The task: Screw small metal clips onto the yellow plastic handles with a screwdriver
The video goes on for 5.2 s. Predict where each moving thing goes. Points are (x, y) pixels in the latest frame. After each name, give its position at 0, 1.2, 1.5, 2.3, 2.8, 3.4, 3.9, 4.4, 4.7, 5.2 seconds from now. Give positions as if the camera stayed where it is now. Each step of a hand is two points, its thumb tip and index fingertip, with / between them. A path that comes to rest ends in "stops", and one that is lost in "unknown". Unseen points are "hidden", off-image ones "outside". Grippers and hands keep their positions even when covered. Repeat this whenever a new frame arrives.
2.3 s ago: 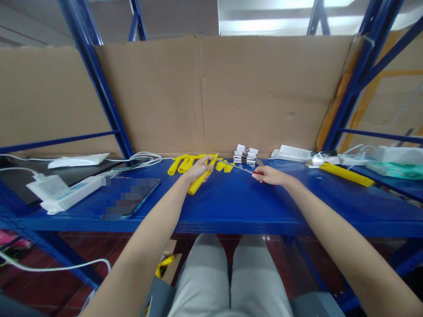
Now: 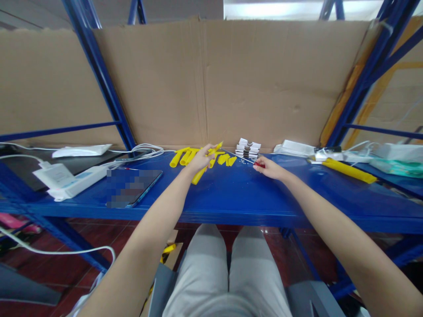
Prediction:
red-handled screwdriver: (247, 161) (247, 161) (246, 166) (248, 171) stops
yellow T-shaped plastic handle: (205, 166) (205, 166) (205, 165) (204, 173) (205, 173) (209, 171) (211, 173) (212, 173) stops
left hand: (214, 155)/(217, 148) (213, 154)/(216, 147) (214, 154)/(217, 147) (218, 163)/(223, 154) (221, 163)/(225, 156) (221, 160)/(226, 153) (225, 163)/(230, 154) (226, 163)/(232, 155) (226, 162)/(231, 152) (227, 161)/(230, 152)
right hand: (252, 166)/(255, 166) (252, 166)/(255, 169) (250, 170)/(252, 169) (257, 174)/(256, 174) (250, 168)/(248, 165) (227, 154)/(227, 157) (228, 156)/(231, 158) (230, 158)/(233, 158) (231, 155)/(234, 156) (232, 154)/(233, 155)

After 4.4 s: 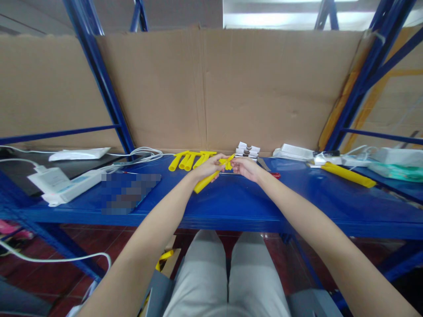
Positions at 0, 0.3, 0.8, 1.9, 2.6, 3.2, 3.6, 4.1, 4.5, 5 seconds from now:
yellow T-shaped plastic handle: (211, 177) (213, 177) (214, 176) (213, 173) (213, 174) (228, 170) (239, 169) (237, 169) (237, 170) (219, 160)
left hand: (225, 167)/(231, 159) (226, 166)/(230, 156) (227, 165)/(229, 156) (222, 161)/(222, 153) (223, 163)/(224, 153) (235, 158)/(238, 152) (244, 158)/(250, 156) (241, 160)/(247, 162) (242, 161)/(248, 162) (227, 147)/(228, 145)
right hand: (230, 162)/(233, 162) (230, 159)/(233, 160) (232, 158)/(233, 159) (258, 165)/(256, 166) (257, 166)/(254, 168) (248, 153)/(244, 158) (255, 158)/(254, 156) (251, 161)/(250, 157) (252, 161)/(250, 158) (257, 165)/(256, 167)

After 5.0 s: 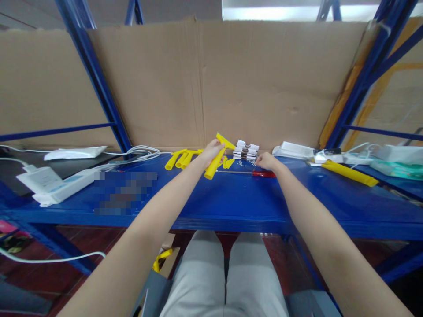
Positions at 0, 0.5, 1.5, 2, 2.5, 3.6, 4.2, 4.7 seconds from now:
yellow T-shaped plastic handle: (217, 158) (208, 163) (209, 165) (211, 165) (212, 166) (215, 171) stops
left hand: (225, 145)/(226, 143) (218, 145)/(215, 141) (218, 147)/(216, 143) (220, 148)/(218, 144) (224, 155)/(226, 148) (228, 172)/(229, 168) stops
right hand: (255, 164)/(255, 166) (251, 166)/(252, 170) (244, 161)/(248, 164) (244, 161)/(246, 164) (244, 161)/(243, 163) (238, 167)/(231, 165) (236, 168)/(233, 164) (236, 167)/(231, 161)

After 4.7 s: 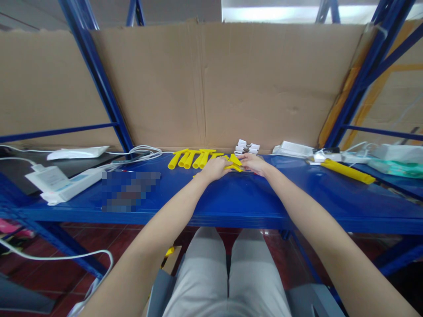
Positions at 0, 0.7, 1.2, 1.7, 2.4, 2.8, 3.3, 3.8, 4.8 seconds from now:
yellow T-shaped plastic handle: (217, 170) (217, 170) (206, 158) stops
small yellow plastic clamp plate: (236, 160) (236, 161) (238, 150) (230, 161) hidden hidden hidden hidden hidden
left hand: (231, 170)/(233, 165) (230, 170)/(235, 164) (214, 157)/(216, 149) stops
right hand: (238, 166)/(233, 160) (236, 162)/(229, 159) (237, 151)/(237, 154) (231, 161)/(230, 160) (219, 160)/(228, 157) unknown

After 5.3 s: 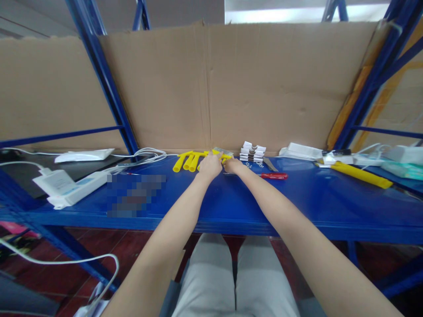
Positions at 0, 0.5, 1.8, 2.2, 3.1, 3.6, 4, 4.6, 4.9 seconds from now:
yellow T-shaped plastic handle: (212, 160) (213, 160) (220, 165) stops
thin metal scraper blade: (219, 151) (228, 155) hidden (270, 162) stops
left hand: (220, 160)/(221, 151) (221, 160)/(223, 152) (230, 167)/(234, 161) stops
right hand: (223, 169)/(223, 163) (232, 160)/(228, 161) unknown

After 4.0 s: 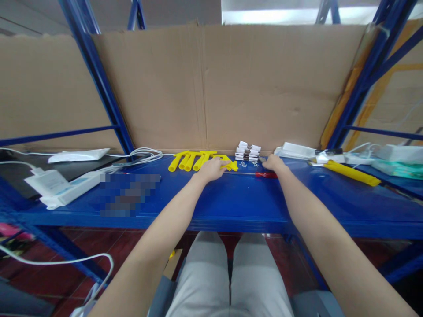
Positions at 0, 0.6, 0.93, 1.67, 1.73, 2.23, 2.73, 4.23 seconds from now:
left hand: (226, 167)/(230, 161) (226, 167)/(230, 161) (226, 167)/(229, 161) (226, 167)/(230, 161) (226, 167)/(230, 161) (226, 167)/(229, 161) (226, 167)/(229, 161) (213, 157)/(217, 153)
right hand: (263, 163)/(266, 160) (264, 164)/(267, 160) (263, 161)/(269, 158) (261, 166)/(265, 160) (261, 165)/(265, 160) (261, 166)/(265, 162) (263, 166)/(263, 162) (206, 175)/(213, 180)

